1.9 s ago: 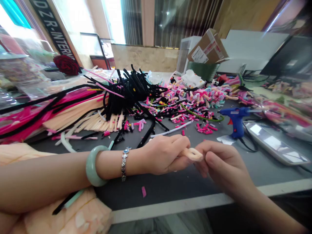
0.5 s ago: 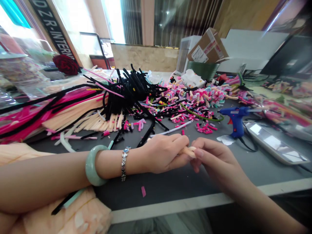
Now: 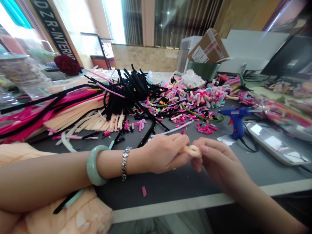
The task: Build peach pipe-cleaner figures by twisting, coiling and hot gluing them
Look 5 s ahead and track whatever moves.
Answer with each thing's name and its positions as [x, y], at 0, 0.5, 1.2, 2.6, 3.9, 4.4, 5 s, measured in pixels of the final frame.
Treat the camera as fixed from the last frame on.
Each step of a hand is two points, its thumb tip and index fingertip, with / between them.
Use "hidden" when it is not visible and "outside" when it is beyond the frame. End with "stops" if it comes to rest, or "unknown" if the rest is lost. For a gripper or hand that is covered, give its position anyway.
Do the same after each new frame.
twisted peach pipe-cleaner figure: [191, 151] [193, 153] [194, 155] [194, 177] [192, 170] [193, 168] [192, 163]
left hand: [191, 154]/[184, 152] [192, 156]/[184, 156] [193, 158]/[184, 159] [196, 179]/[189, 166] [194, 174]/[189, 166] [193, 172]/[188, 163] [192, 170]/[186, 161]
right hand: [198, 145]/[197, 160] [192, 153]/[189, 149] [193, 153]/[192, 152] [203, 181]/[204, 191] [199, 174]/[197, 175] [198, 164]/[195, 167] [196, 158]/[192, 161]

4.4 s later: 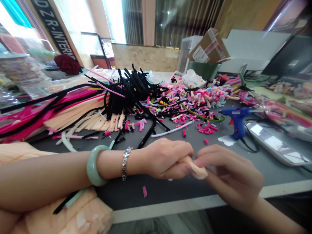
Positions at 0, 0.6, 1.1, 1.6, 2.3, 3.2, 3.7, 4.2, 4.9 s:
left hand: [195, 172]/[189, 163] [193, 170]/[186, 161] [194, 172]/[187, 163] [195, 171]/[186, 162] [193, 168]/[185, 161] [194, 171]/[186, 163] [191, 165]/[185, 161] [190, 169]/[186, 164] [189, 173]/[186, 167]
right hand: [199, 164]/[196, 167] [197, 158]/[194, 161] [199, 163]/[195, 162] [197, 161]/[198, 161] [192, 159]/[197, 162] [199, 163]/[197, 166] [196, 159]/[198, 166] [195, 163]/[196, 168] [195, 167]/[196, 171]

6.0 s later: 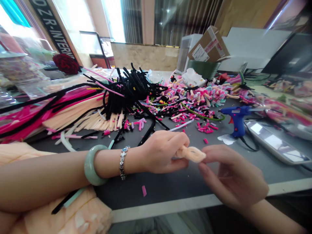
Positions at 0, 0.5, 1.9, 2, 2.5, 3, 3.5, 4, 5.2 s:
twisted peach pipe-cleaner figure: [190, 153] [193, 154] [198, 146] [197, 146] [195, 153] [194, 155] [196, 154] [193, 158] [195, 169]
left hand: [188, 159]/[185, 151] [189, 155]/[189, 151] [197, 152]/[197, 152] [196, 151]/[196, 152] [196, 155]/[197, 156] [199, 165]/[190, 162] [203, 165]/[193, 157] [191, 159]/[200, 155] [192, 167]/[193, 163]
right hand: [202, 162]/[202, 162] [197, 167]/[192, 165] [198, 153]/[200, 155] [199, 154]/[199, 155] [200, 155]/[197, 157] [198, 155]/[196, 160] [198, 156]/[198, 162] [204, 160]/[201, 168] [199, 172]/[200, 179]

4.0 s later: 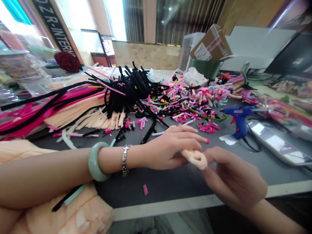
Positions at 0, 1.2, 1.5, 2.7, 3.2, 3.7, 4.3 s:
twisted peach pipe-cleaner figure: [195, 158] [197, 169] [197, 173] [192, 175] [191, 176] [191, 171] [198, 152]
left hand: [193, 159]/[202, 154] [194, 166]/[194, 162] [195, 169]/[194, 163] [191, 172]/[190, 165] [190, 176]/[188, 170] [188, 172]/[187, 169] [197, 163]/[198, 151]
right hand: [207, 160]/[204, 167] [202, 172]/[202, 178] [209, 183]/[205, 185] [206, 189]/[205, 192] [206, 197]/[203, 194] [205, 183]/[200, 181] [211, 153]/[209, 155]

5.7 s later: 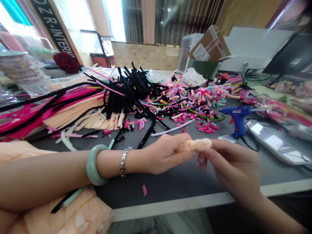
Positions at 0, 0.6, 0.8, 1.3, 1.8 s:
right hand: [202, 149]/[199, 149] [200, 155]/[197, 156] [199, 153]/[196, 156] [200, 151]/[198, 150] [200, 152]/[198, 147]

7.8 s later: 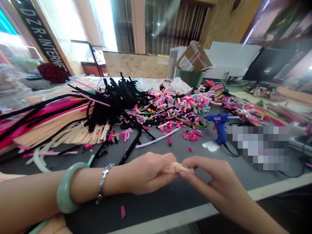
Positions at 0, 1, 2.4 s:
right hand: [183, 174]/[184, 176] [183, 169]/[182, 175] [186, 164]/[182, 172]

